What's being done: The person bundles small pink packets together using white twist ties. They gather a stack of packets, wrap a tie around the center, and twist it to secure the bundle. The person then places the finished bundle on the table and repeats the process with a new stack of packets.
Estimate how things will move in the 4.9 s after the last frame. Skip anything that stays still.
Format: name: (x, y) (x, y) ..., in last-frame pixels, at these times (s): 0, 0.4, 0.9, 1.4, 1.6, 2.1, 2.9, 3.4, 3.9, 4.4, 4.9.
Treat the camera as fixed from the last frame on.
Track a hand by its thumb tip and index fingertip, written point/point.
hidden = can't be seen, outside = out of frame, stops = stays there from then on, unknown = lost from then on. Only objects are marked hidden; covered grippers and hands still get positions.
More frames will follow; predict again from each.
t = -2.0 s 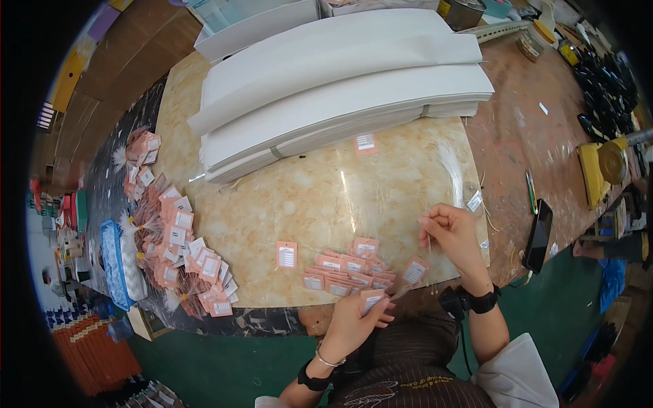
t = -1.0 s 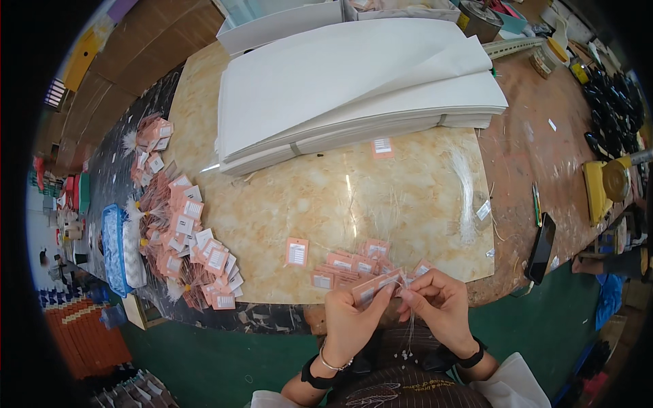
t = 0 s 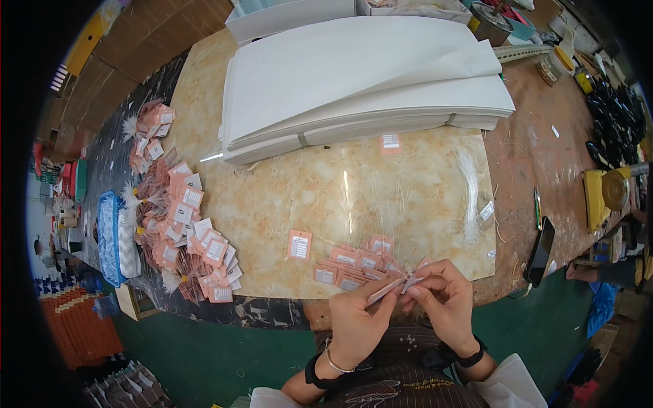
small stack of pink tags: (385, 291) (395, 296) (398, 299) (362, 294) (365, 290) (376, 285) (383, 294) (395, 298) (370, 299) (353, 280) (378, 279)
bunch of thin white ties: (413, 296) (417, 294) (465, 239) (434, 217) (456, 211) (407, 296) (411, 296) (422, 289) (443, 223) (458, 220) (411, 293)
left hand: (394, 290)/(397, 274) (393, 298)/(401, 285) (402, 305)/(404, 297) (369, 298)/(378, 288) (376, 292)/(382, 283) (390, 286)/(393, 275) (392, 293)/(394, 281) (396, 296)/(398, 284) (385, 302)/(383, 296) (359, 282)/(363, 276) (391, 280)/(396, 269)
right hand: (412, 287)/(412, 279) (412, 288)/(409, 283) (466, 228)/(468, 235) (430, 211)/(431, 213) (454, 196)/(454, 191) (406, 292)/(407, 291) (410, 290)/(412, 288) (420, 282)/(415, 280) (441, 213)/(438, 218) (457, 213)/(457, 207) (408, 285)/(407, 284)

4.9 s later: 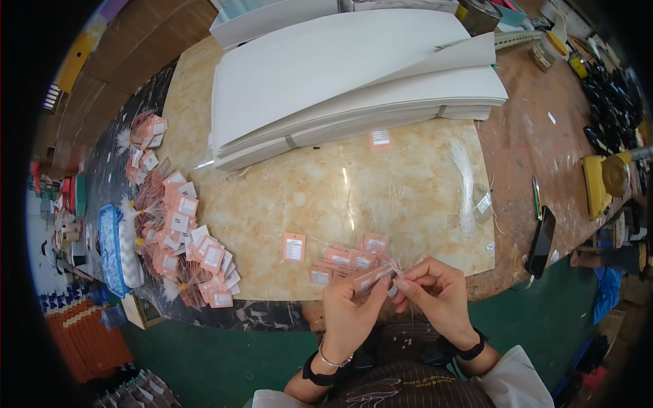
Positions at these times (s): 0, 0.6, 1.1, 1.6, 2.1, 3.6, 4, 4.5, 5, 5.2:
small stack of pink tags: (372, 278) (380, 286) (380, 288) (382, 289) (387, 289) (368, 286) (377, 283) (373, 280) (376, 283) (384, 287)
bunch of thin white ties: (406, 292) (409, 293) (411, 292) (413, 292) (413, 288) (453, 238) (411, 291) stops
left hand: (386, 279)/(390, 268) (389, 288)/(392, 273) (390, 288)/(391, 273) (391, 288)/(393, 271) (390, 290)/(396, 274) (378, 287)/(383, 279) (386, 284)/(390, 271) (381, 282)/(385, 266) (384, 284)/(388, 268) (389, 287)/(393, 271)
right hand: (403, 283)/(402, 283) (403, 284)/(406, 283) (407, 284)/(407, 286) (406, 284)/(409, 282) (410, 277)/(408, 270) (454, 224)/(453, 219) (406, 281)/(407, 280) (411, 281)/(410, 281) (408, 279)/(408, 275) (406, 277)/(405, 269)

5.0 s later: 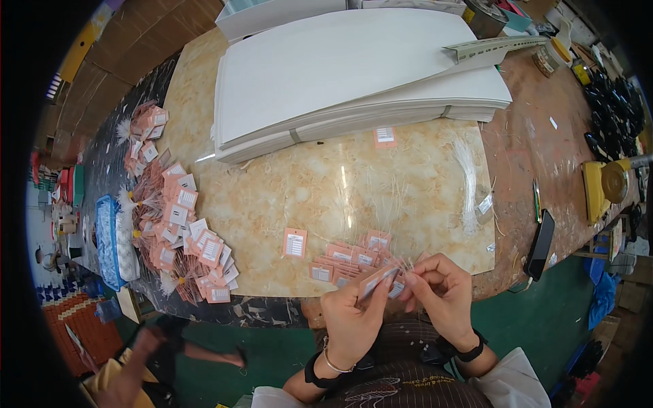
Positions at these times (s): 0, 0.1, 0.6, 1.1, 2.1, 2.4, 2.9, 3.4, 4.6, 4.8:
small stack of pink tags: (377, 280) (385, 284) (392, 290) (380, 290) (369, 284) (369, 286) (370, 285) (370, 285) (388, 296) (379, 299)
bunch of thin white ties: (414, 286) (413, 286) (426, 275) (440, 219) (411, 300) (409, 302) (409, 302) (410, 301) (455, 236) (444, 222)
left hand: (386, 281)/(390, 265) (391, 285)/(395, 269) (395, 291)/(397, 280) (395, 291)/(394, 287) (380, 285)/(383, 276) (381, 286)/(383, 275) (376, 284)/(381, 276) (381, 284)/(379, 271) (394, 300)/(392, 298) (387, 300)/(390, 297)
right hand: (411, 277)/(410, 273) (409, 275)/(407, 267) (432, 255)/(429, 259) (439, 206)/(435, 210) (410, 289)/(407, 283) (404, 292)/(399, 290) (403, 293)/(401, 294) (402, 289)/(401, 294) (458, 223)/(452, 228) (443, 210)/(441, 216)

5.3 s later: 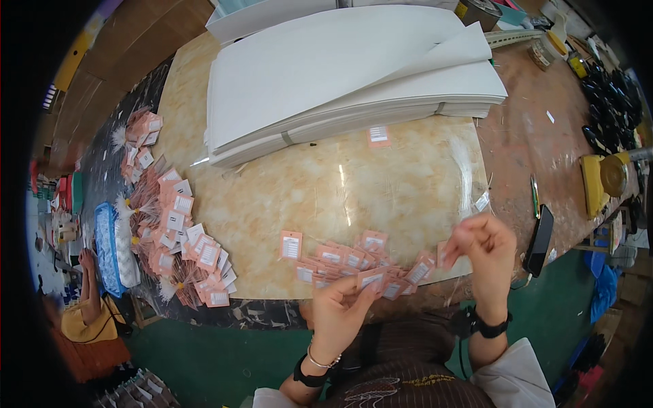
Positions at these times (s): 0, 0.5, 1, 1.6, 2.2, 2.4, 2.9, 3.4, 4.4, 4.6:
small stack of pink tags: (371, 278) (379, 284) (379, 282) (390, 292) hidden hidden hidden hidden hidden hidden
bunch of thin white ties: (456, 247) (406, 301) (406, 302) (419, 276) (414, 207) (470, 192) (479, 183) hidden hidden hidden
bunch of strung pink tags: (353, 262) (353, 262) (353, 262) (353, 262) (353, 262) (353, 262) (353, 262) (353, 262) (367, 262) (368, 260)
left hand: (373, 285)/(379, 274) (379, 290)/(385, 275) (378, 287)/(382, 272) (382, 298)/(386, 290) (367, 295)/(362, 293) (326, 287)/(325, 285) (272, 250)/(259, 241) (301, 234)/(287, 227) (360, 239)/(344, 224) (359, 239)/(353, 227)
right hand: (457, 232)/(456, 229) (399, 288)/(399, 290) (400, 291)/(402, 293) (416, 265)/(410, 267) (409, 205)/(408, 204) (470, 180)/(468, 182) (477, 169)/(478, 168) (442, 236)/(448, 222) (377, 237)/(382, 219) (376, 237)/(376, 224)

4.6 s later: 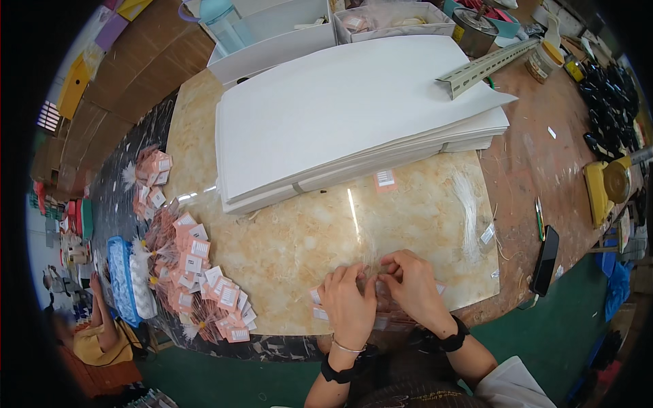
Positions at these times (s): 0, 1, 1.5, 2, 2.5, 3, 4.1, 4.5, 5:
bunch of strung pink tags: (380, 298) (386, 302) (386, 307) (390, 304) (389, 302) (388, 302) (379, 309) (385, 309) (391, 305)
left hand: (371, 278)/(364, 268) (377, 278)/(377, 265) (383, 285)/(384, 259) (391, 298)/(383, 260) (392, 306)/(393, 297) (391, 311)/(394, 300) (375, 280)/(384, 292) (377, 287)/(387, 293) (386, 296)/(393, 300)
right hand: (387, 276)/(386, 264) (375, 291)/(367, 275) (377, 293)/(370, 288) (375, 287)/(371, 282) (379, 285)/(379, 284) (379, 284)/(378, 281) (394, 311)/(385, 302) (393, 296)/(394, 291) (378, 299)/(380, 285)

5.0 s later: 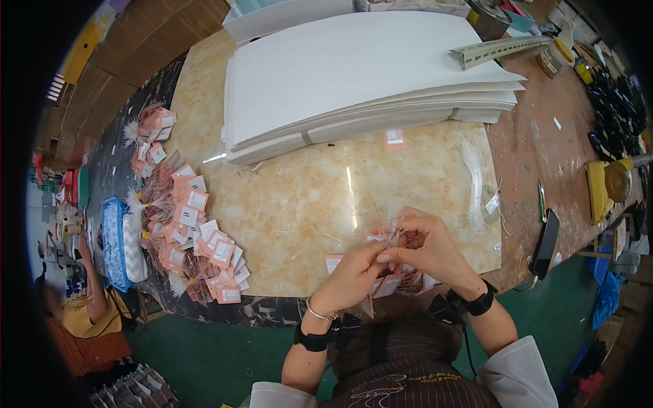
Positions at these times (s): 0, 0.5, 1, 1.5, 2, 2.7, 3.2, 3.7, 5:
bunch of strung pink tags: (393, 268) (396, 265) (398, 265) (398, 265) (399, 263) (393, 251) (394, 249) (392, 244) (381, 244)
left hand: (390, 255)/(396, 261) (389, 259)/(390, 257) (385, 265)/(393, 269) (387, 260)/(393, 258) (386, 261)/(393, 259) (381, 252)/(389, 256) (387, 260)/(399, 255) (390, 259)/(394, 259) (381, 268)/(386, 257)
right hand: (383, 255)/(385, 242) (395, 240)/(398, 239) (396, 243)/(399, 237) (392, 252)/(393, 248) (395, 251)/(396, 248) (389, 255)/(385, 235) (400, 239)/(396, 236) (394, 245)/(392, 239) (395, 257)/(383, 234)

